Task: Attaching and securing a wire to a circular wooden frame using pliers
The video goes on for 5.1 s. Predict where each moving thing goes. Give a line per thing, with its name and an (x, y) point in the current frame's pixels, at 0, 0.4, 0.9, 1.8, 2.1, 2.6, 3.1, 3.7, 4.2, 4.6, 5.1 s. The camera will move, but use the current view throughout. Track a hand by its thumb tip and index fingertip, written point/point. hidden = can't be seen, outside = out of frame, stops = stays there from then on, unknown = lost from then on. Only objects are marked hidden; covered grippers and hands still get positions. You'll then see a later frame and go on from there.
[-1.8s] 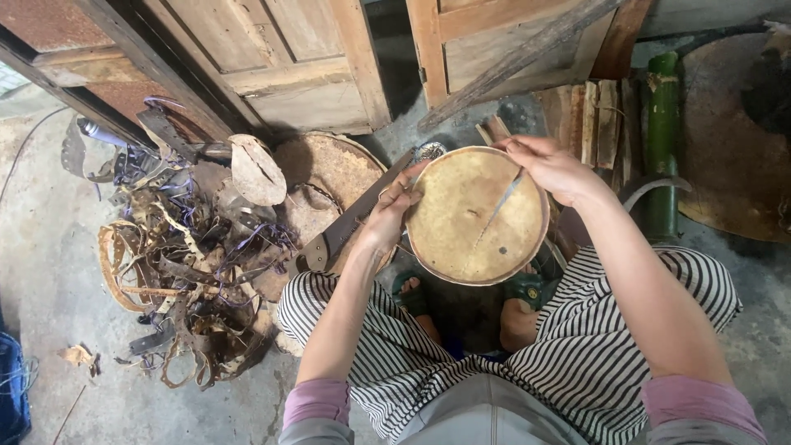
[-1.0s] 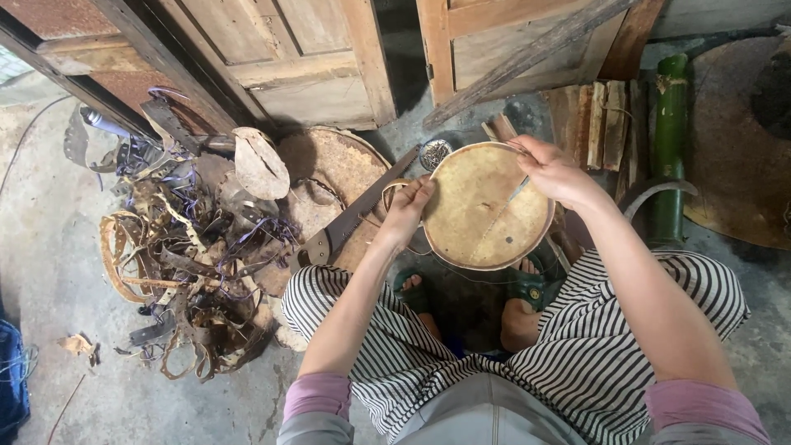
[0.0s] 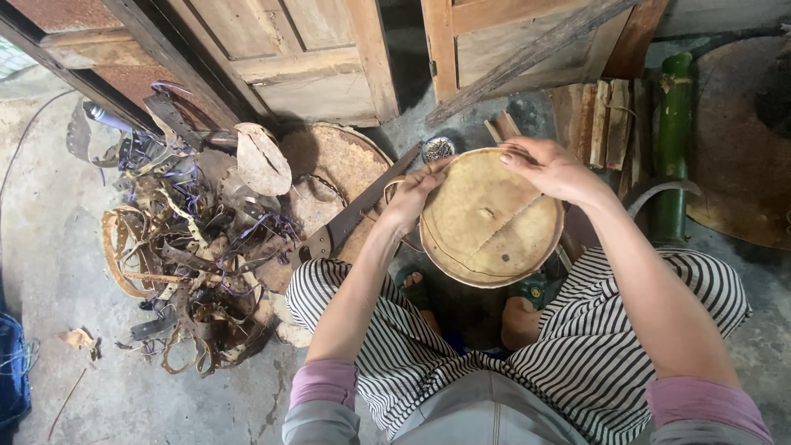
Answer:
round cracked wooden frame: (492, 218) (482, 215) (484, 223) (481, 220) (457, 186) (457, 182) (455, 183) (456, 179) (464, 179) (468, 179) (470, 176)
thin wire loop: (457, 261) (456, 262) (460, 267) (457, 261) (422, 232) (423, 233) (420, 238) (425, 228) (430, 236) (435, 237) (438, 234)
curved tan strip: (392, 183) (389, 185) (391, 184) (390, 183) hidden hidden hidden hidden (421, 251) stops
left hand: (445, 175)/(458, 159) (451, 172)/(457, 165) (463, 175)/(470, 176) (453, 174)/(463, 166) (397, 151)/(409, 143) (397, 154)/(403, 139) (392, 152)/(398, 136) (398, 156)/(402, 139) (402, 162)/(405, 147) stops
right hand: (505, 159)/(501, 154) (513, 159)/(493, 136) (511, 165)/(487, 142) (507, 161)/(485, 137) (565, 109)/(539, 106) (563, 117)/(503, 126) (527, 145)/(515, 140) (531, 132)/(510, 139) (534, 131)/(509, 144) (536, 129)/(521, 145) (530, 127)/(520, 130)

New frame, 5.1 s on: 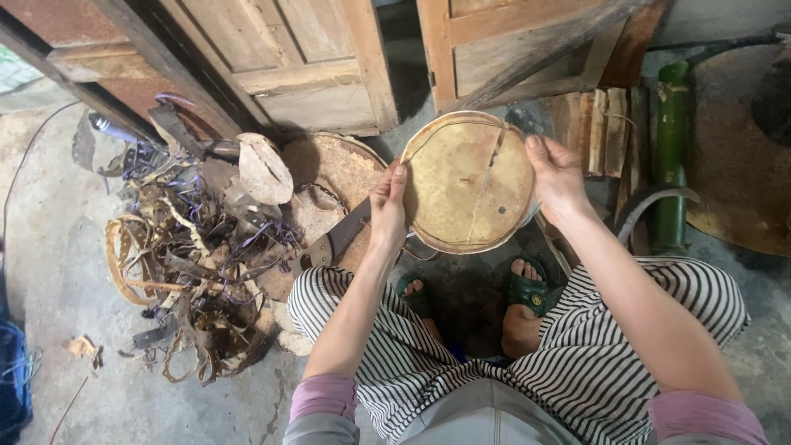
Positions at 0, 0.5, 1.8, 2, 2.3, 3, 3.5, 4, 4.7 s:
thin wire loop: (439, 240) (441, 240) (441, 242) (440, 241) (440, 240) (440, 239) (459, 118) (460, 114) (465, 114)
left hand: (397, 166)/(405, 155) (411, 172)/(418, 161) (402, 164)/(414, 165) (400, 165)/(415, 170) (402, 165)/(416, 173) (395, 169)/(410, 165) stops

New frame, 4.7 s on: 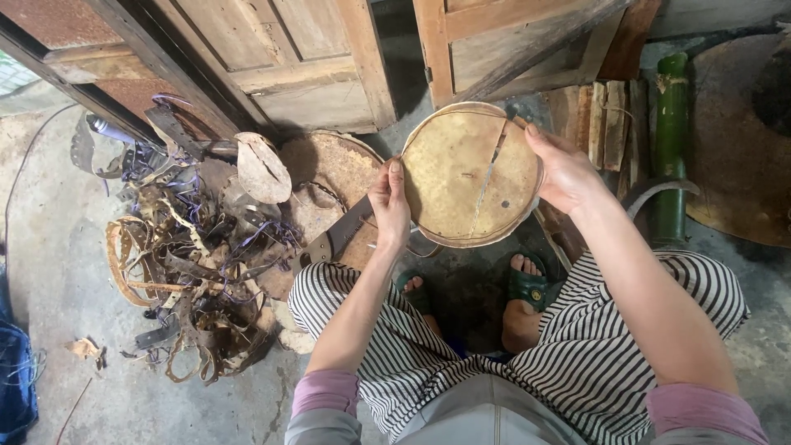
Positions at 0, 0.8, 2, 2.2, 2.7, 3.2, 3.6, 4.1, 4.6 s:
left hand: (394, 166)/(407, 159) (394, 166)/(404, 156) (398, 175)/(410, 147) (397, 173)/(403, 149) (393, 176)/(401, 158) (396, 184)/(400, 168) (394, 182)/(401, 162) (394, 186)/(401, 165) (395, 204)/(394, 148)
right hand: (535, 127)/(521, 126) (535, 128)/(526, 121) (538, 128)/(527, 124) (539, 128)/(531, 125) (537, 130)/(529, 129) (529, 136)/(521, 132) (528, 138)/(520, 133) (523, 141)/(517, 137) (531, 137)/(525, 134)

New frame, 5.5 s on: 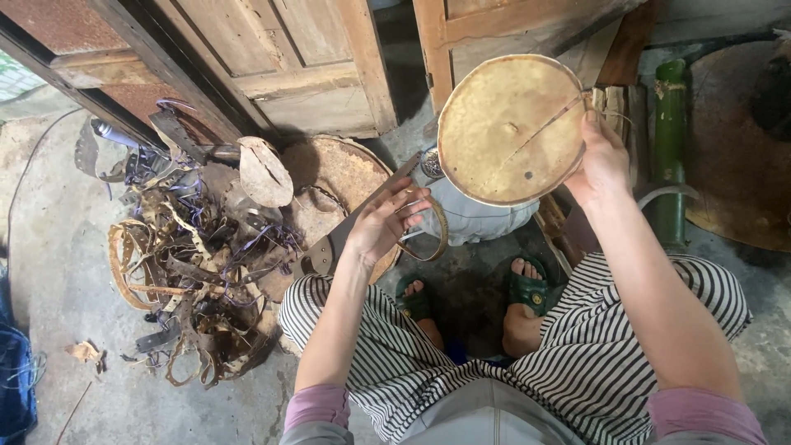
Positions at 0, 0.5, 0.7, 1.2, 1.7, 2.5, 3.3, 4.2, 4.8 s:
round cracked wooden frame: (512, 130) (503, 138) (497, 149) (493, 183) (492, 173) (484, 177) (486, 172) (478, 174) (473, 168)
thin wire loop: (606, 112) (605, 114) (605, 112) (490, 236) (485, 229) (474, 232) (474, 232) (461, 117) (459, 111)
curved tan strip: (442, 232) (439, 230) (440, 232) (431, 256) stops
left hand: (403, 196)/(409, 180) (418, 188)/(413, 179) (416, 183)/(412, 173) (422, 187)/(416, 184) (425, 185)/(419, 174) (422, 180)/(411, 169) (417, 183)/(408, 172) (413, 175)/(409, 179) (408, 170)/(403, 172)
right hand: (591, 112)/(589, 107) (581, 119)/(574, 111) (568, 126)/(562, 121) (547, 138)/(541, 130) (550, 133)/(541, 127) (550, 136)/(540, 129) (550, 136)/(539, 128) (542, 138)/(530, 132) (539, 131)/(523, 129)

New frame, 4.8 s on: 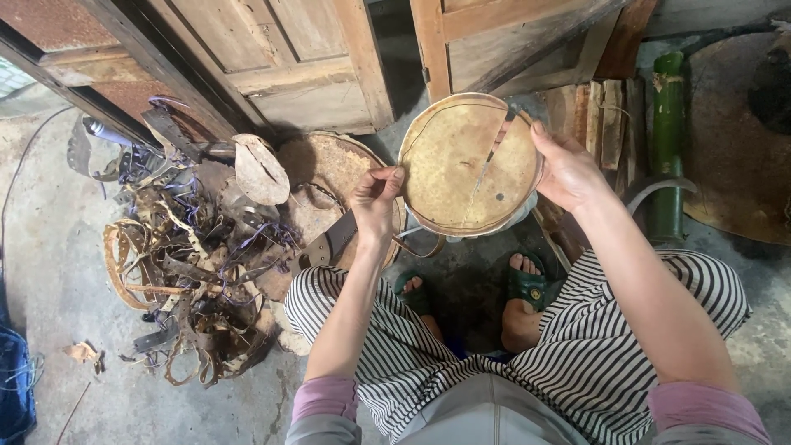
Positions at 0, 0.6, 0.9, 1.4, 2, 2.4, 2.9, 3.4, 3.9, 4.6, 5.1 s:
thin wire loop: (455, 105) (443, 98) (439, 98) (439, 97) (442, 97) (444, 96) (448, 99) (447, 99) (442, 101) (448, 100) (450, 107)
right hand: (536, 125)/(520, 122) (534, 123)/(500, 126) (553, 112)/(495, 117) (538, 126)/(504, 123) (536, 128)/(512, 120) (537, 126)/(515, 120) (533, 127)/(512, 122) (532, 131)/(513, 120) (529, 135)/(511, 119) (536, 133)/(511, 117) (537, 135)/(520, 119)

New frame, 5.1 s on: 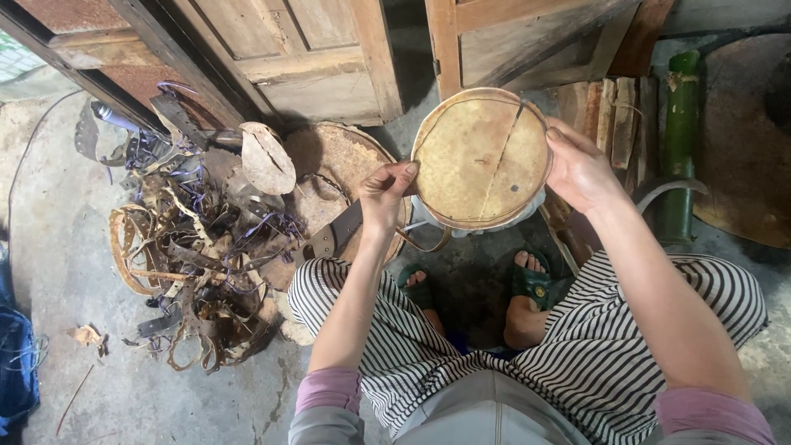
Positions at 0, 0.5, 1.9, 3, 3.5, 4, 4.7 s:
round cracked wooden frame: (481, 158) (476, 183) (458, 239) stops
thin wire loop: (462, 100) (428, 143) (462, 173) (460, 182) (461, 183) (453, 185) (462, 190)
curved tan strip: (436, 247) (428, 246) (383, 192) stops
left hand: (415, 165)/(411, 167) (406, 169)/(406, 166) (447, 173)/(452, 168) (446, 185)/(451, 180) (448, 181)/(450, 185) (447, 179)/(451, 187) (454, 185)/(457, 189)
right hand: (550, 131)/(533, 114) (540, 167)/(527, 164) (475, 179)/(465, 179) (468, 192)/(458, 175) (466, 192)/(458, 184) (462, 189)/(454, 196) (468, 189)/(468, 194)

